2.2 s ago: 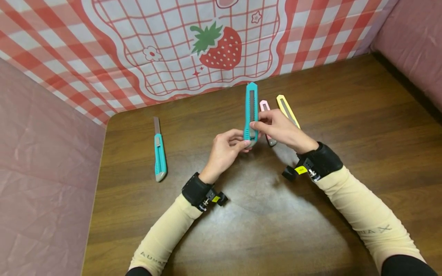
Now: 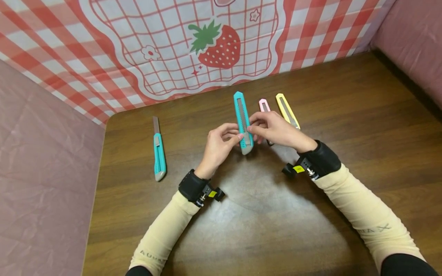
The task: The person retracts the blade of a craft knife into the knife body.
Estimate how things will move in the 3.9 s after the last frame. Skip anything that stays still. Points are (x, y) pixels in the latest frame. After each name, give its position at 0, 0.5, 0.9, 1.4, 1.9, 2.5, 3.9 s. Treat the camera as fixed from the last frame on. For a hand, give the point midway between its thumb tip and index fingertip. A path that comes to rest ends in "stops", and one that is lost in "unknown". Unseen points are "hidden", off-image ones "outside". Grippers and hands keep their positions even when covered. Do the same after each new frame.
teal craft knife: (242, 123) (244, 126) (254, 126) (251, 127) (251, 128) (249, 129) (240, 122)
left hand: (246, 132) (244, 133) (251, 133) (251, 132) (249, 132) (247, 129) (165, 149)
right hand: (252, 129) (256, 123) (262, 117) (263, 117) (256, 124) (254, 126) (254, 129)

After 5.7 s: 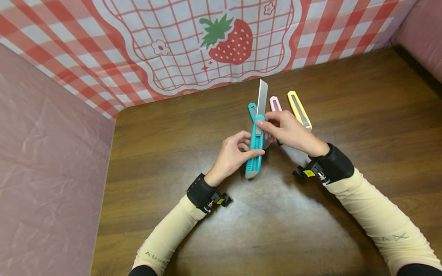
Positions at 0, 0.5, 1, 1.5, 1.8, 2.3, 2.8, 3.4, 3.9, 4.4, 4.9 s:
teal craft knife: (256, 146) (266, 134) stops
left hand: (264, 147) (266, 156) (269, 163) stops
right hand: (264, 129) (270, 118) (271, 114) (273, 116) (273, 118) (272, 118) (271, 118) (269, 116) (271, 121) stops

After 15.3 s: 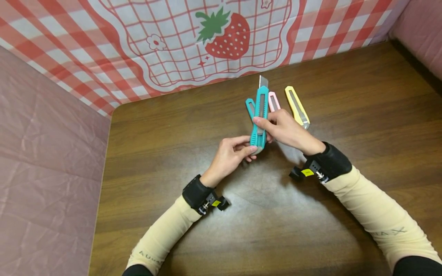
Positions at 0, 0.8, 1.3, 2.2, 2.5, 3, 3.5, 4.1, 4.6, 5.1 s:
teal craft knife: (260, 119) (258, 118) (258, 117) (255, 117) (255, 117) (255, 118) (255, 119) (253, 115) stops

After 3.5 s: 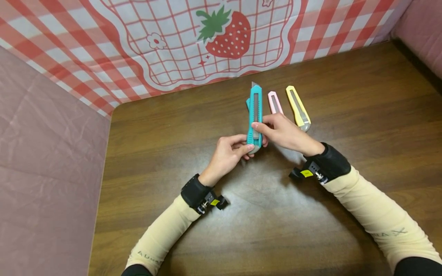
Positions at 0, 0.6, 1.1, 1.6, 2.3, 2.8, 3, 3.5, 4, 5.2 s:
teal craft knife: (256, 118) (254, 115) (251, 115) (253, 114) (254, 115) (253, 116) (253, 116) (250, 117) (249, 118) (238, 129)
left hand: (258, 142) (256, 139) (256, 140) (254, 139) (254, 141) (254, 141) (254, 140) (253, 141) (249, 135) (239, 136)

